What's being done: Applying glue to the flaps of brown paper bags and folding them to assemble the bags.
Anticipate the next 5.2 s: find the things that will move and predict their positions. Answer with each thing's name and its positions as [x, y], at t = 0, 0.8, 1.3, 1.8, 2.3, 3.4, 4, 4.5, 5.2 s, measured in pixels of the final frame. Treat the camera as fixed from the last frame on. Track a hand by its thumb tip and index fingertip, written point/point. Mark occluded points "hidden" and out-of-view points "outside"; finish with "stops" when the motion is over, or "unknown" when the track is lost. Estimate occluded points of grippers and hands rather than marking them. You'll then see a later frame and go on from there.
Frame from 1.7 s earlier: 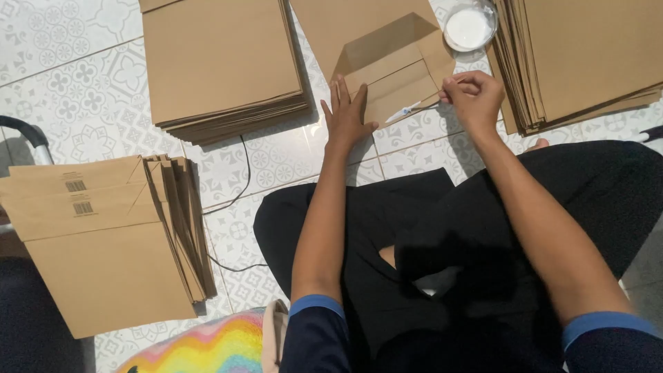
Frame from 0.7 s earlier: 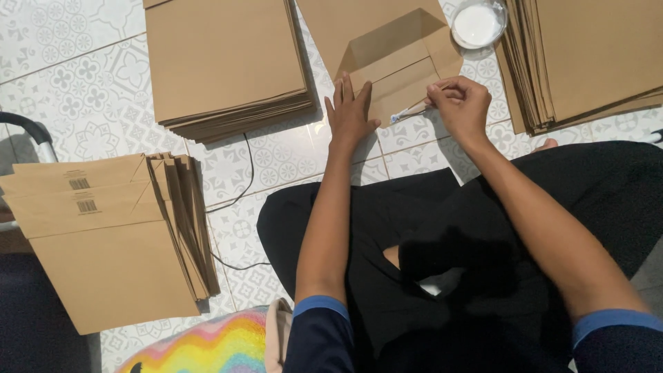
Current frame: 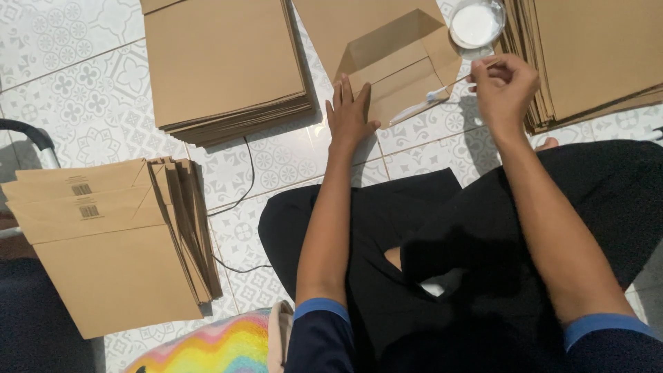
brown paper bag with open bottom flaps: [379, 27] [380, 27] [381, 28] [381, 29] [380, 27] [379, 28] [377, 30] [377, 28] [393, 69]
thin wooden glue applicator stick: [462, 79] [420, 103] [469, 79] [466, 82] [461, 83] [428, 100] [440, 93] [465, 80] [509, 21]
left hand: [375, 126]/[366, 84] [376, 127]/[367, 85] [376, 127]/[367, 86] [376, 129]/[367, 87] [376, 130]/[366, 87] [377, 129]/[365, 88] [374, 131]/[364, 89] [374, 130]/[364, 89] [376, 155]/[370, 129]
right hand: [477, 66]/[480, 65] [426, 91]/[428, 89] [480, 65]/[481, 66] [477, 70]/[476, 67] [472, 70]/[472, 67] [433, 88]/[438, 77] [448, 82]/[450, 76] [476, 68]/[478, 60] [514, 18]/[515, 13]

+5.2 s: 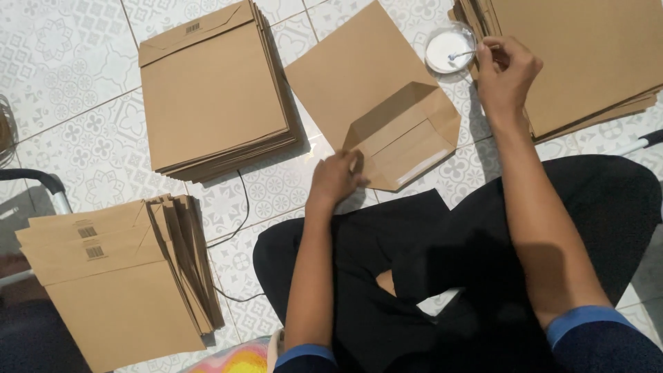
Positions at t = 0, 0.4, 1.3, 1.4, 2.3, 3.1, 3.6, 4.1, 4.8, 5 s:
thin wooden glue applicator stick: [479, 51] [479, 53] [475, 43] [464, 45] [376, 135] [382, 119] [379, 133] [381, 130] [385, 121] [405, 96]
left hand: [365, 182]/[357, 156] [359, 161]/[354, 128] [355, 173]/[359, 132] [354, 171]/[360, 130] [357, 173]/[361, 129] [356, 174]/[361, 130] stops
right hand: [483, 48]/[483, 44] [482, 50]/[481, 46] [496, 40]/[502, 36] [489, 41]/[496, 34] [380, 132]/[375, 117] [387, 114]/[385, 105] [385, 127]/[383, 112] [387, 120]/[387, 111] [389, 115]/[389, 107] [418, 86]/[419, 77]

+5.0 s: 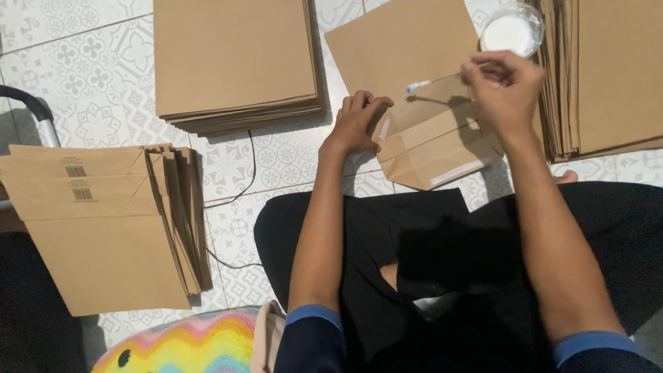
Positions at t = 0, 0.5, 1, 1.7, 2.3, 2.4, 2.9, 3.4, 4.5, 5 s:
brown paper bag with open bottom flaps: [416, 85] [415, 87] [399, 101] [392, 95] [389, 85] stops
thin wooden glue applicator stick: [452, 77] [521, 44] [581, 14] [538, 27] [531, 32] [531, 32] [540, 36] [474, 72] [479, 82] [483, 79]
left hand: [371, 154]/[390, 105] [380, 160]/[386, 108] [354, 138]/[369, 99] [416, 151]/[427, 129] [414, 142]/[428, 117] [414, 143]/[428, 117] [416, 139]/[429, 113] stops
right hand: [468, 68]/[473, 58] [539, 40]/[547, 32] [619, 3]/outside [551, 18]/[557, 13] [541, 24]/[547, 16] [543, 24]/[547, 17] [568, 26]/[574, 18] [483, 63]/[486, 58] [489, 67]/[488, 62] [492, 67]/[491, 59]

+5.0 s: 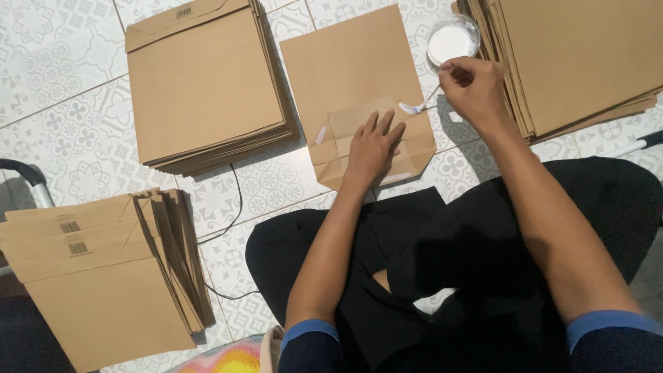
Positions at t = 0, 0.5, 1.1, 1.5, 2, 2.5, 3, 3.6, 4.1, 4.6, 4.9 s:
brown paper bag with open bottom flaps: [357, 99] [357, 99] [356, 102] [357, 99] [358, 90] [350, 72] stops
thin wooden glue applicator stick: [439, 86] [435, 87] [487, 36] [483, 36] [484, 39] [494, 41] [434, 109] [432, 109] [431, 110] [431, 111] [448, 90]
left hand: [394, 150]/[400, 125] [396, 142]/[400, 125] [420, 180]/[407, 143] [417, 181]/[409, 142] [413, 175]/[410, 131] [404, 154]/[399, 120] stops
right hand: [445, 74]/[443, 67] [440, 74]/[439, 69] [494, 28]/[497, 20] [485, 33]/[484, 24] [483, 37]/[484, 28] [520, 32]/[526, 21] [443, 101]/[442, 87] [440, 99]/[437, 87] [437, 104]/[432, 90] [436, 103]/[432, 89] [457, 82]/[456, 68]

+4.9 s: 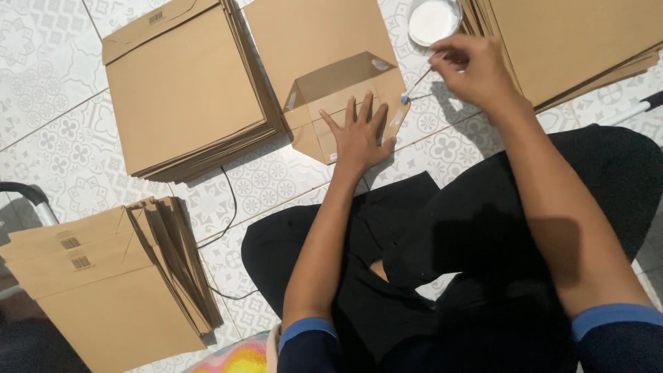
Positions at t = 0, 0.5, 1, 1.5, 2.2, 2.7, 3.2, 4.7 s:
thin wooden glue applicator stick: [428, 73] [415, 95] [472, 14] [466, 13] [468, 13] [415, 95] [415, 93] [459, 1]
left hand: [391, 143]/[384, 106] [392, 144]/[385, 107] [393, 145]/[387, 109] [393, 145]/[386, 107] [393, 145]/[385, 108] [392, 144]/[384, 107] [391, 145]/[383, 107] [318, 150]/[311, 136]
right hand: [435, 63]/[433, 49] [421, 83]/[422, 70] outside [471, 1]/outside outside [422, 90]/[420, 73] [420, 88]/[417, 73] outside

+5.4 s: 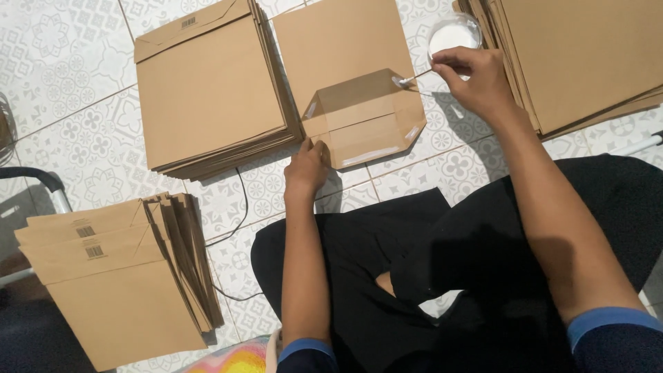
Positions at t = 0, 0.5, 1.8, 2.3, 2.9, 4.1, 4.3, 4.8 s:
brown paper bag with open bottom flaps: [349, 77] [351, 77] [364, 68] [368, 63] stops
thin wooden glue applicator stick: [432, 70] [490, 35] [490, 46] [403, 95] [367, 123] [371, 127] [365, 121] [370, 137]
left hand: [322, 159]/[321, 150] [323, 161]/[328, 150] [356, 165]/[346, 128] [343, 155]/[349, 127] [340, 142]/[351, 124] [334, 148]/[346, 122] stops
right hand: [438, 68]/[434, 58] [503, 27]/[506, 18] [502, 38]/[502, 28] [412, 85]/[411, 68] [372, 118]/[371, 105] [382, 112]/[378, 102] [373, 118]/[367, 106] [383, 138]/[368, 129]

